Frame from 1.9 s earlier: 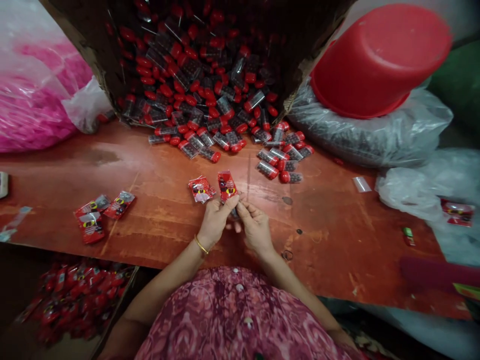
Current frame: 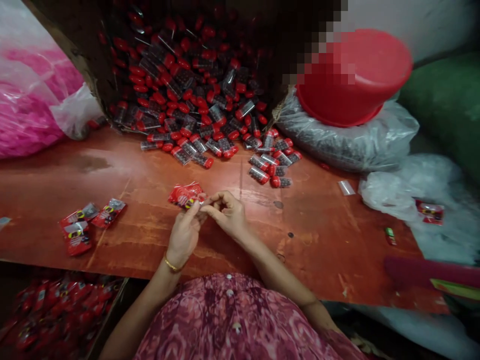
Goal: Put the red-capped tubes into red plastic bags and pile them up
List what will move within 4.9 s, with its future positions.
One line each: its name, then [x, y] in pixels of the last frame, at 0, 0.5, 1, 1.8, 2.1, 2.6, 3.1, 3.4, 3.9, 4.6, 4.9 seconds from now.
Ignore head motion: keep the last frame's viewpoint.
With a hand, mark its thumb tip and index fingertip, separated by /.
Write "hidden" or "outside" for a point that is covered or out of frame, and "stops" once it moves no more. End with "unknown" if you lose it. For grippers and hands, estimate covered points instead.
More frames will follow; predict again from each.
red printed plastic bag: [192, 198] [85, 217] stops
red printed plastic bag: hidden hidden [197, 191] [210, 196] [210, 196] [211, 198] [218, 205] [220, 198] [220, 198] [198, 199] [107, 199]
red-capped tube: [259, 175] [241, 187] [242, 186] [243, 186] [242, 186] [247, 196] [244, 220] [236, 217] [233, 208] [208, 204] hidden
left hand: [199, 199]/[207, 200] [182, 189]/[177, 184] [198, 188]/[199, 191] [218, 200]/[215, 201] [213, 193]/[210, 195] [211, 194]/[209, 197] [224, 204]/[222, 205] [227, 205]/[224, 199] [235, 211]/[229, 207] [213, 199]/[211, 197] [99, 188]/[132, 180]
right hand: [204, 204]/[210, 202] [250, 189]/[239, 180] [229, 199]/[223, 194] [219, 200]/[220, 212] [231, 184]/[241, 180] [246, 201]/[249, 196] [246, 218]/[245, 214] [241, 217]/[238, 213] [235, 211]/[236, 207] [217, 204]/[225, 207] [276, 182]/[286, 177]

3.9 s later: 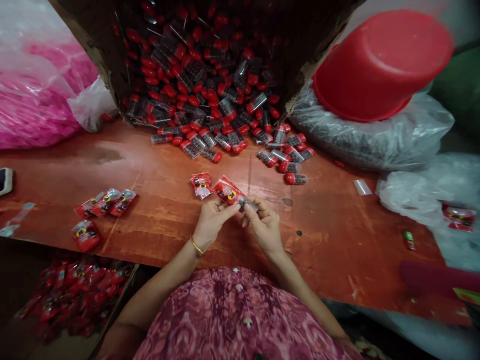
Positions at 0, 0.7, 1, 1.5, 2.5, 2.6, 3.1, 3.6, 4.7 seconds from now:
red printed plastic bag: [228, 191] [206, 191] [115, 187] stops
red-capped tube: [241, 201] [216, 196] hidden hidden hidden hidden hidden hidden hidden
red printed plastic bag: hidden hidden hidden [203, 183] [217, 193] [217, 190] [220, 190] [225, 190] [221, 181]
red-capped tube: [295, 179] [295, 179] [294, 178] [247, 184] [248, 184] [247, 184] [250, 210] [241, 209] [230, 198]
left hand: [243, 205]/[237, 200] [221, 192]/[219, 190] [112, 178]/[142, 171] [207, 182]/[207, 183] [222, 189]/[219, 192] [218, 187]/[215, 190] [221, 188]/[218, 190] [230, 196]/[226, 191] [234, 190]/[233, 192]
right hand: [243, 205]/[243, 201] [225, 197]/[232, 201] [286, 178]/[296, 173] [240, 190]/[244, 182] [235, 192]/[229, 202] [243, 188]/[240, 186] [261, 208]/[252, 209] [253, 207]/[245, 210] [238, 202]/[234, 201]

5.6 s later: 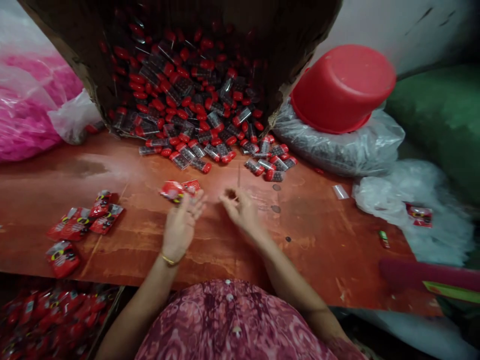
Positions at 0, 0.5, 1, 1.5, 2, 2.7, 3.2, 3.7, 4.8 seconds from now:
red printed plastic bag: [179, 190] [110, 201] stops
red printed plastic bag: hidden [192, 194] [194, 192] [197, 193] [214, 197] [215, 198] [221, 203] [205, 201] [211, 205]
red-capped tube: [254, 167] [244, 191] [247, 194] [247, 194] [247, 194] [246, 204] [235, 213] [229, 214] [229, 218]
left hand: [187, 191]/[195, 193] [195, 195]/[190, 186] [198, 194]/[195, 188] [197, 191]/[196, 186] [211, 196]/[215, 198] [214, 195]/[213, 198] [220, 203]/[217, 206] [200, 193]/[205, 200] [219, 207]/[211, 201]
right hand: [223, 195]/[224, 191] [254, 197]/[242, 195] [226, 206]/[219, 207] [207, 199]/[206, 196] [222, 195]/[218, 205] [244, 211]/[247, 203] [247, 218]/[238, 197] [227, 220]/[227, 207] [226, 225]/[228, 211]

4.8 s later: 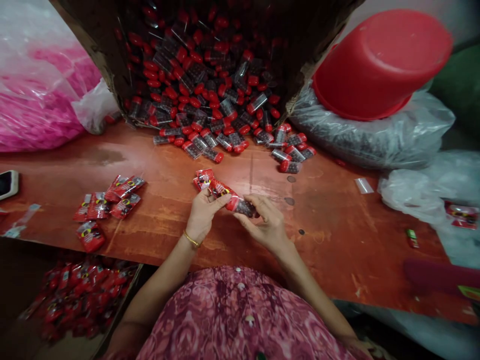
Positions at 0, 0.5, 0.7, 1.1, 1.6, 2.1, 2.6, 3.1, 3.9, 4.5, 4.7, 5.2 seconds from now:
red printed plastic bag: [223, 193] [224, 184] [220, 185] [219, 189] [184, 197] [144, 207] stops
red-capped tube: [241, 206] [239, 194] [235, 195] [227, 192] hidden hidden hidden hidden hidden hidden hidden hidden
red printed plastic bag: hidden hidden hidden hidden hidden [206, 180] [209, 181] [227, 181] [228, 191] [232, 195] [232, 197] [226, 186]
red-capped tube: [289, 167] [289, 167] [289, 167] [289, 167] [285, 169] [257, 187] [262, 186] [262, 186] [262, 185] [255, 210] [251, 207] [242, 198]
left hand: [231, 194]/[223, 189] [235, 189]/[229, 185] [236, 189]/[230, 188] [231, 190]/[228, 191] [119, 182]/[139, 178] [209, 183]/[210, 182] [210, 178]/[210, 177] [225, 186]/[223, 186] [225, 185]/[223, 188] [229, 189]/[227, 191] [228, 191]/[227, 192] [237, 192]/[230, 189]
right hand: [238, 213]/[240, 199] [234, 200]/[236, 186] [239, 199]/[240, 190] [233, 199]/[233, 196] [275, 170]/[285, 162] [246, 190]/[248, 181] [226, 192]/[222, 190] [228, 186]/[228, 196] [262, 190]/[264, 178] [253, 219]/[253, 214] [249, 214]/[249, 212] [241, 202]/[239, 200]

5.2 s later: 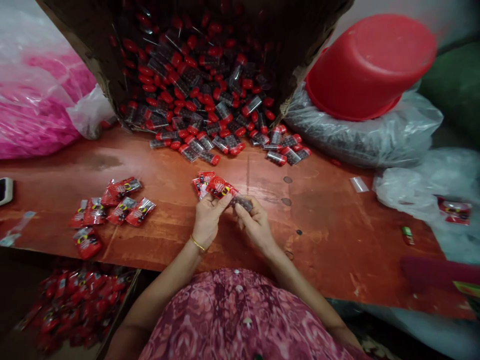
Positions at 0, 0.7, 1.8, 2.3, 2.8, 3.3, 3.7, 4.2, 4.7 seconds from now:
red printed plastic bag: [223, 189] [218, 194] [135, 196] stops
red-capped tube: [238, 201] [227, 200] hidden hidden hidden hidden hidden hidden hidden
red printed plastic bag: hidden hidden hidden [211, 191] [212, 189] [207, 187] [220, 186] [230, 194] [232, 200]
red-capped tube: hidden hidden [266, 191] [263, 201] [263, 201] [263, 201] [263, 201] [263, 201] [268, 199]
red-capped tube: hidden hidden [281, 199] [295, 211] stops
red-capped tube: hidden hidden [262, 173] [258, 184] stops
left hand: [233, 195]/[226, 192] [233, 198]/[229, 199] [213, 193]/[210, 184] [208, 190]/[207, 183] [205, 193]/[200, 182] [209, 191]/[204, 194] [206, 186]/[196, 172] [218, 188]/[223, 197] [232, 196]/[226, 200]
right hand: [238, 205]/[235, 203] [232, 209]/[235, 206] [256, 178]/[257, 161] [222, 189]/[227, 185] [219, 189]/[219, 194] [215, 187]/[216, 197] [228, 181]/[232, 195] [238, 192]/[240, 206] [256, 198]/[267, 206]

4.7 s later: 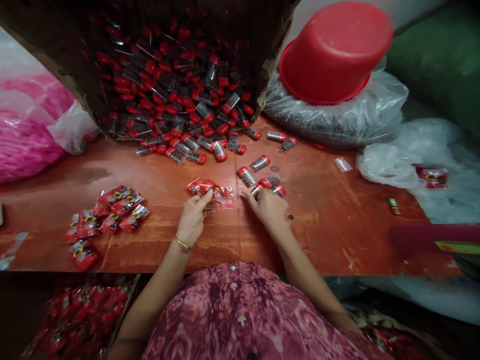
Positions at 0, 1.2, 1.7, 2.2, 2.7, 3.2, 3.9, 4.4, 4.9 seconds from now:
red printed plastic bag: [217, 194] [228, 202] [214, 194] [214, 195] [133, 192] [152, 192] stops
red-capped tube: [257, 190] [248, 214] [229, 204] [224, 203] hidden hidden hidden hidden hidden
red printed plastic bag: hidden hidden [225, 193] [225, 193] [225, 193] [224, 194] [237, 194] [235, 193] [227, 185]
left hand: [217, 191]/[214, 196] [223, 196]/[224, 203] [227, 196]/[222, 199] [227, 197]/[223, 200] [122, 191]/[144, 188] [230, 200]/[233, 201] [233, 192]/[234, 194] [236, 200]/[236, 200] [225, 189]/[221, 189]
right hand: [245, 190]/[257, 197] [246, 213]/[245, 214] [233, 209]/[231, 209] [227, 211]/[231, 209] [276, 190]/[291, 185] [260, 200]/[260, 194] [237, 193]/[235, 195] [240, 193]/[241, 207] [276, 188]/[279, 187]

